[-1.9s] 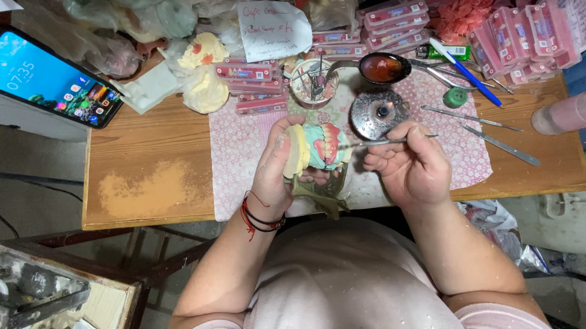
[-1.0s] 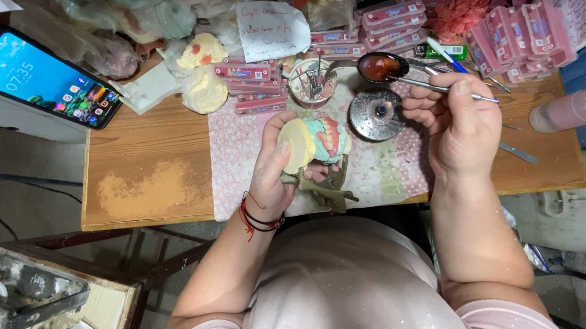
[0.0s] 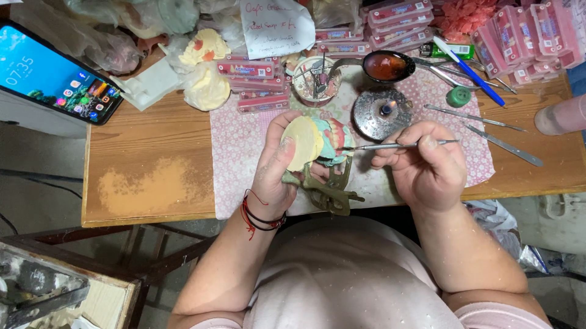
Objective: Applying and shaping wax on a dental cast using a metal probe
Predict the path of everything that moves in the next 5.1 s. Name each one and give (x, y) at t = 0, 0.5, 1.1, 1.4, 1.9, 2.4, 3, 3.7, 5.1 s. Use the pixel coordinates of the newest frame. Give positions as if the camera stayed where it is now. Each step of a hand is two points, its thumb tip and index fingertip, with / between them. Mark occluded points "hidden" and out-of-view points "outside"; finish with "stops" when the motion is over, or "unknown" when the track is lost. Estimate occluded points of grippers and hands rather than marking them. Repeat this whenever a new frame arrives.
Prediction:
metal wax probe: (396, 145) (397, 146) (401, 143) (397, 138) (399, 142) (398, 139) (395, 139) (410, 139) (397, 145)
upper denture cast on brass articulator arm: (342, 138) (341, 139) (341, 140) (343, 142) (343, 142) (343, 144) (345, 149) (345, 150) (340, 152)
right hand: (427, 142)/(407, 142) (426, 147)/(405, 143) (436, 140)/(408, 141) (429, 136)/(401, 135) (432, 139)/(402, 137) (432, 138)/(401, 134) (426, 137)/(397, 133) (442, 133)/(411, 132) (429, 143)/(404, 143)

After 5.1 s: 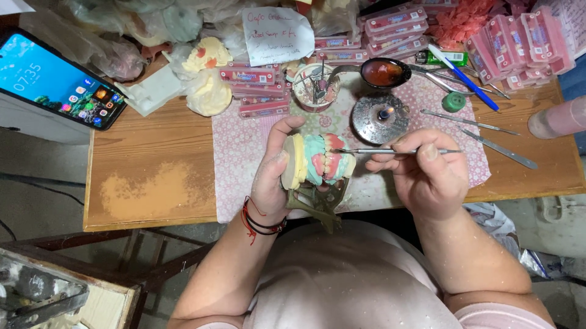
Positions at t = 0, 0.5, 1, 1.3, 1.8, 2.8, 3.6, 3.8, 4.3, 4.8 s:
metal wax probe: (396, 152) (411, 151) (400, 149) (394, 150) (390, 150) (410, 141) (471, 96) (476, 99) (439, 136) (442, 137)
lower dental cast on brass articulator frame: (303, 161) (305, 161) (305, 163) (305, 164) (303, 166) (303, 163) (298, 154) (297, 153) (271, 147) (170, 144)
upper denture cast on brass articulator arm: (340, 159) (341, 160) (343, 162) (343, 163) (342, 163) (342, 161) (333, 152) (331, 150) (304, 135) (185, 115)
left hand: (284, 155)/(303, 123) (292, 158)/(306, 124) (285, 155)/(303, 123) (286, 157)/(303, 123) (285, 157)/(301, 123) (286, 156)/(302, 123) (285, 153)/(294, 121) (284, 151)/(293, 119) (258, 148)/(267, 116) (167, 167)/(172, 133)
right hand: (427, 150)/(402, 150) (438, 151)/(414, 151) (432, 147)/(401, 147) (431, 143)/(401, 144) (423, 141)/(397, 144) (441, 134)/(412, 135) (486, 90)/(474, 91) (493, 95)/(475, 93) (448, 141)/(443, 135) (343, 224)/(332, 209)

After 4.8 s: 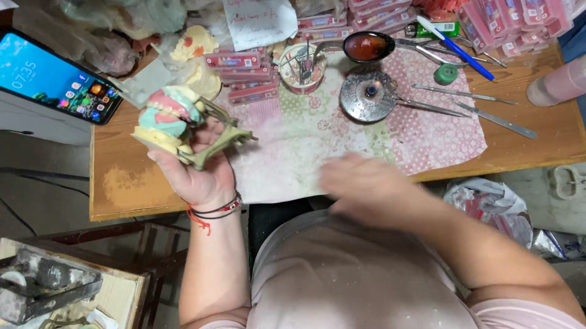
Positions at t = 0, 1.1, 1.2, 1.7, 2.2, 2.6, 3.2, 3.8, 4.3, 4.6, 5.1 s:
lower dental cast on brass articulator frame: (163, 133) (210, 138) (215, 136) (306, 180) (327, 165) (320, 181) (309, 178) (350, 185) (355, 189) (345, 158) (345, 157)
upper denture cast on brass articulator arm: (176, 103) (226, 107) (231, 104) (289, 145) (313, 134) (296, 155) (267, 112) (316, 154) (243, 133) (202, 117) (194, 124)
left hand: (161, 154)/(165, 122) (213, 164)/(181, 105) (218, 157)/(188, 101) (315, 191)/(258, 176) (277, 170)/(280, 113) (301, 152)/(298, 122) (295, 132)/(259, 85) (340, 165)/(319, 122) (287, 146)/(272, 115) (228, 132)/(183, 108) (211, 137)/(157, 111)
right hand: (331, 201)/(320, 187) (551, 197)/(558, 225) (570, 199)/(585, 179) (325, 213)/(314, 135) (324, 188)/(326, 139) (316, 208)/(313, 154) (339, 173)/(319, 132) (374, 123)/(343, 136) (377, 125)/(344, 149) (399, 103)/(377, 115) (401, 104)/(387, 114)

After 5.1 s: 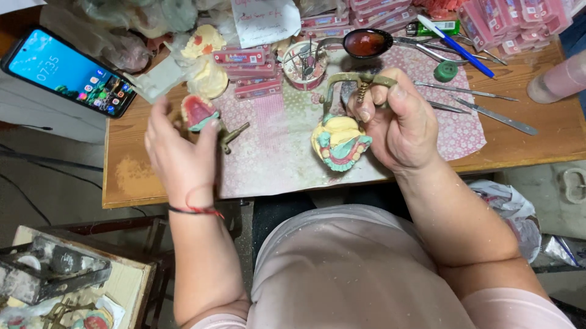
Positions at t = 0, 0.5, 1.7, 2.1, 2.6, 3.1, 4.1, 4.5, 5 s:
metal wax probe: (440, 106) (440, 106) (433, 88) (427, 90) (429, 92) (428, 92) (427, 93) (395, 129) (383, 139)
lower dental cast on brass articulator frame: (340, 143) (327, 146) (299, 116) (307, 123) (309, 124) stops
left hand: (214, 125)/(164, 98) (342, 182)/(312, 106) (318, 139)/(275, 81) (322, 150)/(287, 89) (324, 147)/(291, 85) (325, 145)/(294, 87) (322, 144)/(292, 89) (324, 155)/(293, 90) (322, 158)/(289, 93)
right hand: (394, 90)/(380, 100) (387, 97)/(359, 101) (428, 76)/(413, 78) (441, 78)/(422, 83) (442, 83)/(425, 85) (442, 82)/(424, 86) (441, 82)/(422, 86) (411, 127)/(385, 127) (388, 142)/(369, 139)

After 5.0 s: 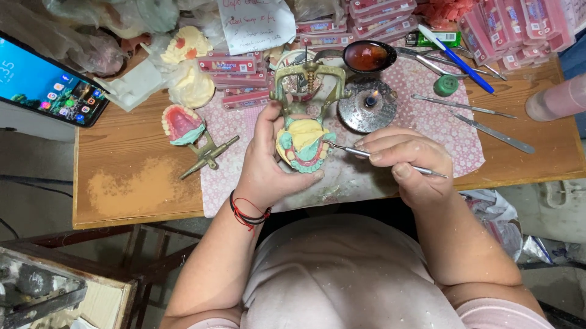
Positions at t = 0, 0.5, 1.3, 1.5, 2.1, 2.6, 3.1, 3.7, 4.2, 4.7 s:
metal wax probe: (386, 160) (400, 158) (394, 157) (393, 156) (425, 140) (426, 109) (439, 83) (434, 73) (385, 134) (381, 141)
lower dental cast on brass articulator frame: (304, 144) (304, 145) (303, 145) (303, 144) (302, 143) (299, 139) (291, 139) (297, 140) stops
left hand: (320, 177)/(285, 106) (315, 177)/(284, 102) (317, 179)/(287, 102) (317, 179)/(287, 102) (317, 178)/(281, 105) (318, 157)/(271, 101) (315, 156)/(257, 102) (309, 158)/(271, 106) (311, 159)/(282, 101) (310, 162)/(280, 100)
right hand: (394, 168)/(372, 161) (413, 165)/(384, 156) (412, 166)/(381, 158) (411, 166)/(376, 155) (441, 142)/(393, 134) (447, 102)/(416, 102) (465, 75)/(447, 79) (459, 62)/(438, 67) (397, 132)/(380, 132) (396, 139)/(381, 139)

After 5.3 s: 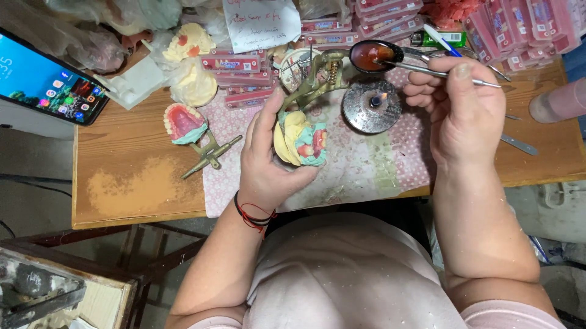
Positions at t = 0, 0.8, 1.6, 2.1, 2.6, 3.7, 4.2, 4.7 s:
metal wax probe: (440, 74) (380, 132) (383, 137) (383, 140) (383, 141) (446, 98) (452, 92) (442, 92)
lower dental cast on brass articulator frame: (300, 140) (299, 141) (300, 140) (301, 141) (303, 142) (288, 133) (274, 126) (267, 124)
left hand: (315, 158)/(278, 97) (313, 160)/(279, 96) (313, 160)/(280, 97) (315, 161)/(284, 99) (316, 162)/(288, 101) (313, 151)/(260, 90) (301, 143)/(237, 85) (295, 141)/(227, 85)
right hand: (459, 64)/(434, 64) (394, 132)/(377, 128) (396, 138)/(377, 136) (391, 140)/(375, 137) (391, 144)/(375, 139) (464, 87)/(450, 94) (472, 86)/(450, 84) (458, 93)/(440, 89)

